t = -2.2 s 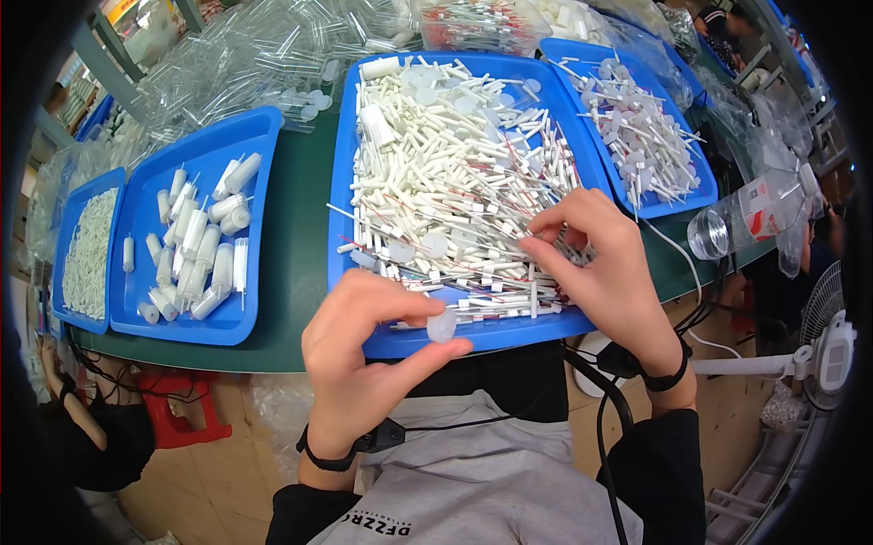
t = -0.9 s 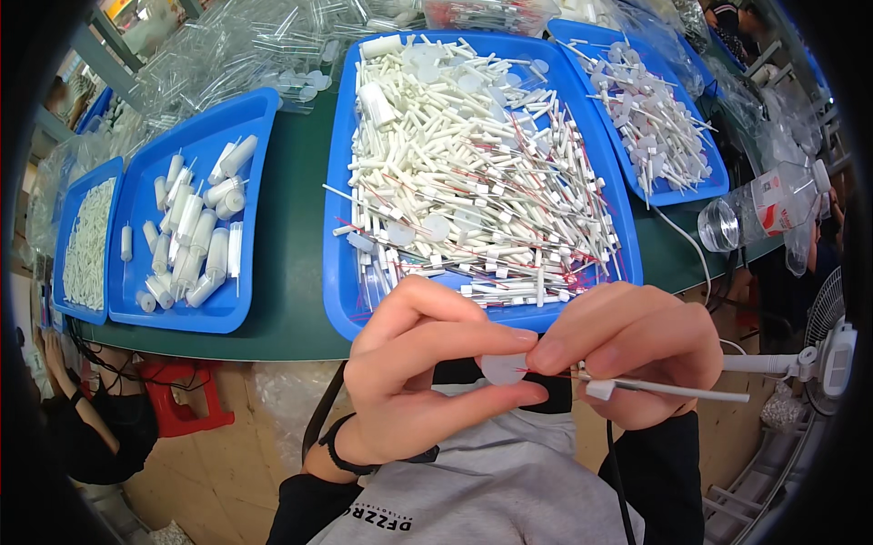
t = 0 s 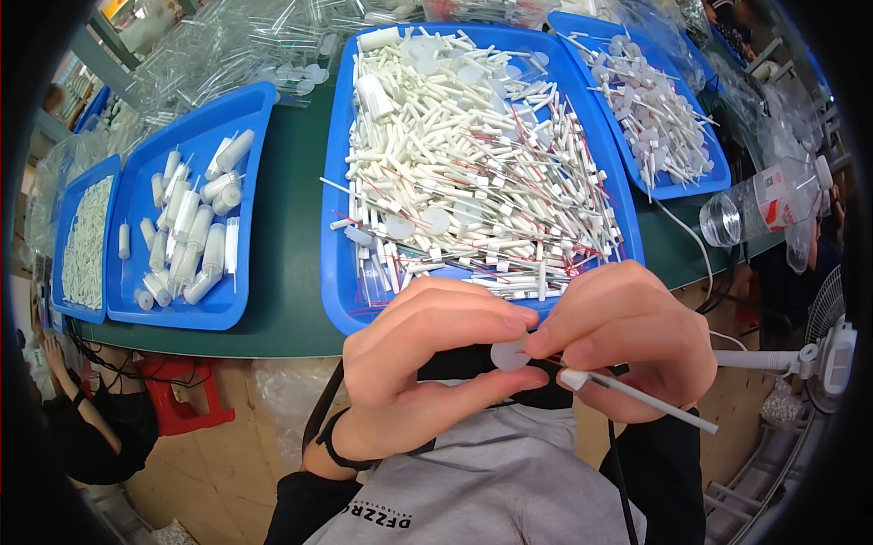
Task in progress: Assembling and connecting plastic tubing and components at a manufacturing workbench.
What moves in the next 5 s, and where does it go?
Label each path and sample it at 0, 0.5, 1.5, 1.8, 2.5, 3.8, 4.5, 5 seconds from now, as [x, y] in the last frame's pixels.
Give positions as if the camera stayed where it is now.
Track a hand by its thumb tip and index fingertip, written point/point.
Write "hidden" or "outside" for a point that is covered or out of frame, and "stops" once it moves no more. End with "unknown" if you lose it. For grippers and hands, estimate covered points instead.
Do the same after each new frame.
translucent round plastic cap: [510, 354] [507, 351] [514, 362] [515, 373] [509, 389] [455, 289] hidden hidden
thin white rod with connector and red wires: [617, 387] [590, 380] [545, 354] [547, 361] [529, 371] [485, 285] hidden hidden
left hand: [532, 378]/[515, 321] [531, 384]/[502, 321] [533, 406]/[507, 338] [531, 408]/[506, 351] [519, 428]/[493, 368] [486, 313]/[455, 263] outside outside
right hand: [554, 373]/[560, 355] [543, 366]/[545, 349] [550, 360]/[553, 332] [540, 369]/[559, 342] [524, 395]/[535, 360] [560, 97]/[569, 96] [547, 113]/[552, 102] [625, 217]/[619, 182]

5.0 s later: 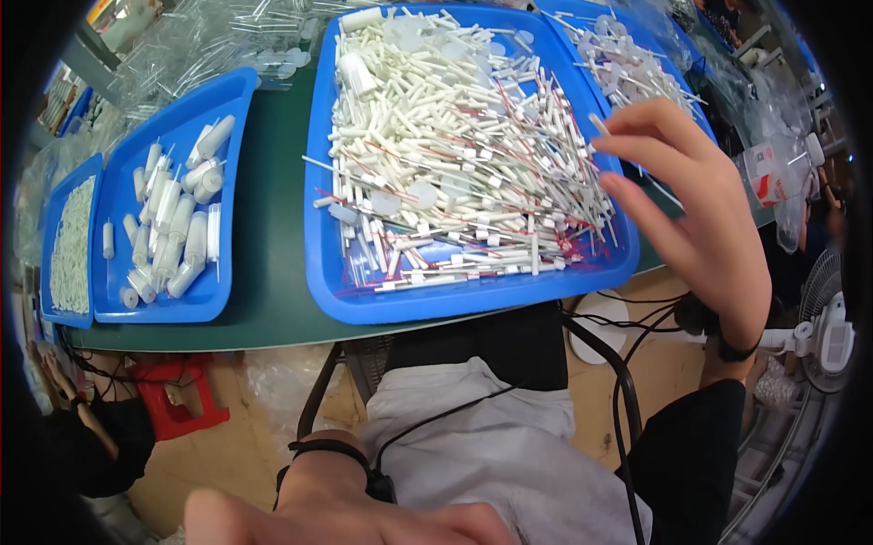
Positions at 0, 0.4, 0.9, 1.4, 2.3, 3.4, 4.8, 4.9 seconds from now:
translucent round plastic cap: hidden hidden hidden hidden [512, 386] hidden [650, 181] hidden
thin white rod with connector and red wires: hidden hidden hidden hidden [564, 377] [582, 391] [672, 191] hidden
short white tube sleeve: [599, 125] [640, 297] [643, 328] [638, 342] [628, 368] [597, 386] hidden hidden
right hand: [620, 187]/[613, 151] [634, 324]/[647, 312] [635, 352]/[649, 344] unknown

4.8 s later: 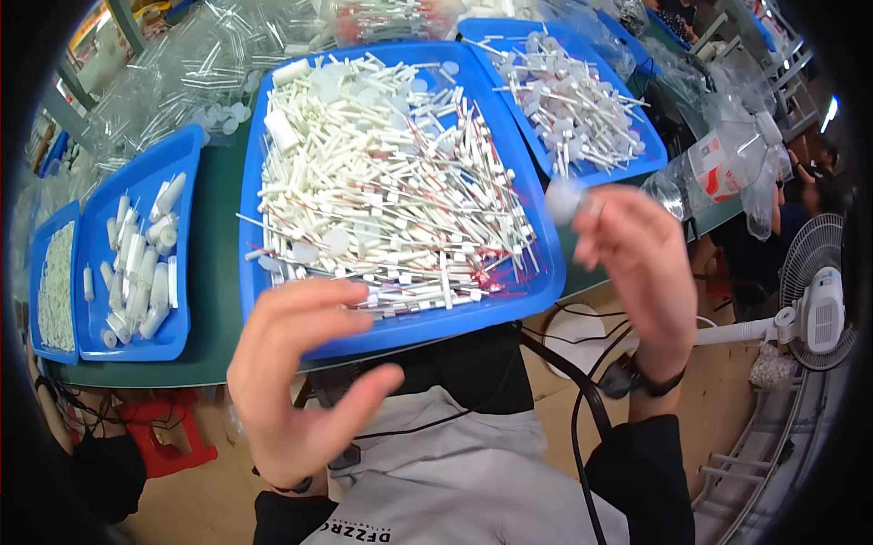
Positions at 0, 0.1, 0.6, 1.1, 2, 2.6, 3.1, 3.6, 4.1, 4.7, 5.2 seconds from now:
translucent round plastic cap: hidden hidden hidden hidden hidden hidden hidden hidden [408, 299] [431, 360] [460, 378]
thin white rod with connector and red wires: hidden hidden hidden hidden hidden hidden hidden hidden [509, 304] [579, 338] [554, 424]
left hand: [397, 369]/[359, 316] [380, 303]/[352, 251] [398, 297]/[368, 226] [394, 294]/[367, 229] [390, 287]/[364, 235] [390, 286]/[363, 234] unknown
right hand: [609, 216]/[580, 195] [639, 111]/[615, 91] [442, 264]/[433, 228] [474, 231]/[467, 215] [446, 155]/[453, 149] [455, 169]/[457, 158] [457, 160]/[459, 152] [456, 159]/[456, 149] [499, 293]/[492, 327] [598, 344]/[568, 318] [545, 454]/[576, 467]

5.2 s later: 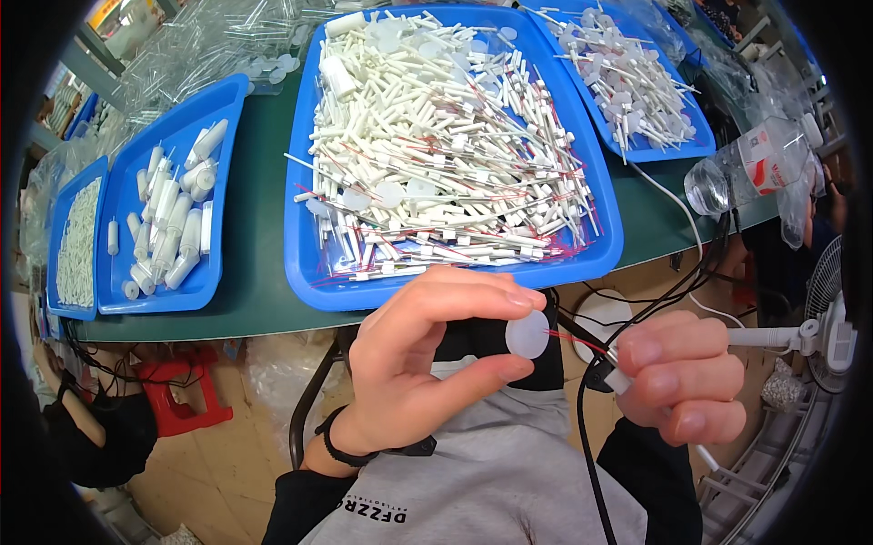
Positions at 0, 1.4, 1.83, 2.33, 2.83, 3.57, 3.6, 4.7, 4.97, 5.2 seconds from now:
translucent round plastic cap: [528, 334] [514, 344] [501, 339] [424, 349] [351, 355] [313, 330] [314, 331] [322, 329] [324, 332] [328, 333]
thin white rod with connector and red wires: [630, 384] [546, 341] [524, 325] [499, 358] [396, 331] [360, 308] [361, 308] [364, 304] stops
short white tube sleeve: hidden hidden hidden hidden hidden hidden hidden [436, 225] [431, 262] [431, 258]
left hand: [531, 374]/[509, 303] [520, 377]/[508, 314] [503, 346]/[483, 331] [489, 380]/[484, 367] [378, 367]/[332, 338] [340, 351]/[293, 312] [341, 351]/[293, 312] [348, 347]/[300, 312] [348, 350]/[303, 315] [351, 350]/[308, 317]
right hand: [614, 418]/[654, 429] [575, 346]/[563, 319] [544, 337]/[541, 315] [516, 372]/[510, 364] [471, 327]/[455, 261] [472, 289]/[439, 230] [469, 287]/[435, 227] [455, 248]/[444, 228] [450, 269]/[444, 259] [452, 271]/[442, 258]

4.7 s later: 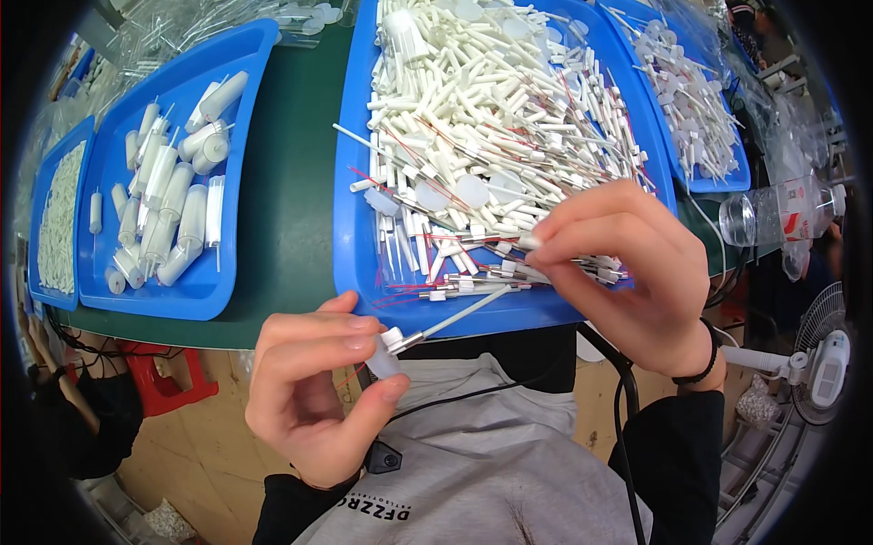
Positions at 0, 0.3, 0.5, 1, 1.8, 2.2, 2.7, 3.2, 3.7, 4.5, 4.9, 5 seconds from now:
translucent round plastic cap: [382, 358] [383, 361] [388, 361] hidden hidden hidden [694, 117] hidden hidden hidden hidden hidden
thin white rod with connector and red wires: [436, 328] [436, 331] [441, 330] [484, 385] [521, 391] [531, 388] [714, 139] hidden hidden hidden hidden hidden
short white tube sleeve: [531, 243] [528, 288] [530, 284] [518, 376] [531, 387] [544, 384] hidden hidden hidden hidden hidden hidden
thin white rod with connector and red wires: hidden hidden hidden hidden hidden hidden hidden hidden hidden [568, 253] [553, 380] [539, 384]
left hand: [408, 375]/[360, 341] [407, 377]/[363, 345] [410, 377]/[369, 347] [470, 410]/[449, 407] [501, 419]/[483, 412] [505, 414]/[488, 410] [488, 304]/[500, 260] [504, 253]/[516, 230] [506, 258]/[509, 231] [487, 269]/[525, 215] [537, 399]/[560, 335] [525, 410]/[548, 346]
right hand: [542, 268]/[549, 252] [540, 294]/[556, 292] [543, 297]/[555, 292] [535, 387]/[537, 375] [537, 390]/[597, 392] [565, 384]/[602, 388] [726, 157]/[726, 158] [740, 104]/[731, 86] [577, 220]/[578, 200] [599, 286]/[600, 262] [571, 351]/[589, 372] [595, 308]/[618, 326]

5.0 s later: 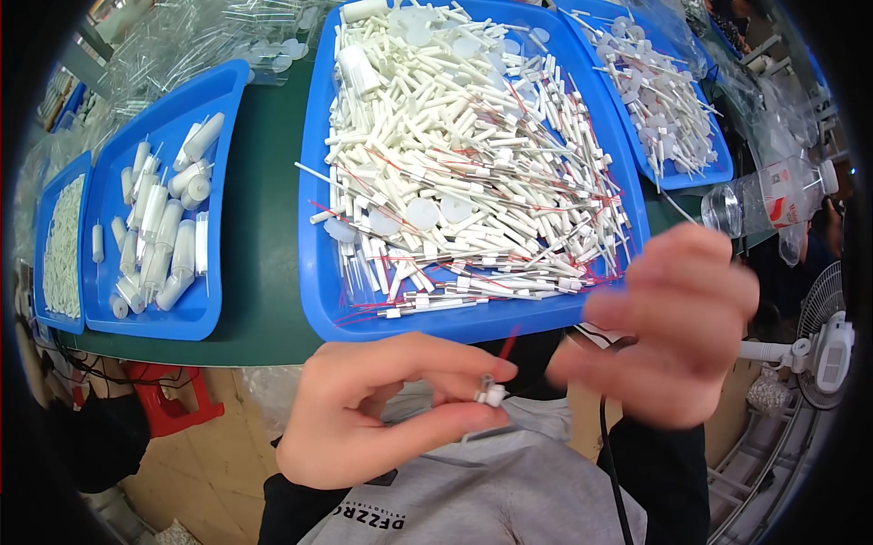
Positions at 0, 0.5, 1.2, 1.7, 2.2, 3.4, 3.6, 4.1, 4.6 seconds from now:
thin white rod with connector and red wires: [488, 392] [446, 384] [452, 388] [410, 376] [387, 397] [486, 417] [485, 413] [509, 422] [610, 369]
short white tube sleeve: hidden hidden hidden [535, 349] [519, 390] [527, 410] [517, 409] [535, 418] [618, 367]
left hand: [478, 417]/[494, 356] [451, 401]/[423, 331] [461, 400]/[438, 320] [423, 379]/[361, 304] [402, 414]/[335, 350] [498, 429]/[476, 397] [508, 429]/[474, 396] [516, 438]/[500, 409] [475, 338]/[483, 286]
right hand: [540, 318]/[552, 336] [522, 245]/[520, 227] [525, 244]/[533, 233] [552, 350]/[549, 335] [538, 387]/[527, 376] [526, 405]/[537, 391] [519, 408]/[533, 395] [544, 426]/[554, 404] [600, 383]/[610, 357]

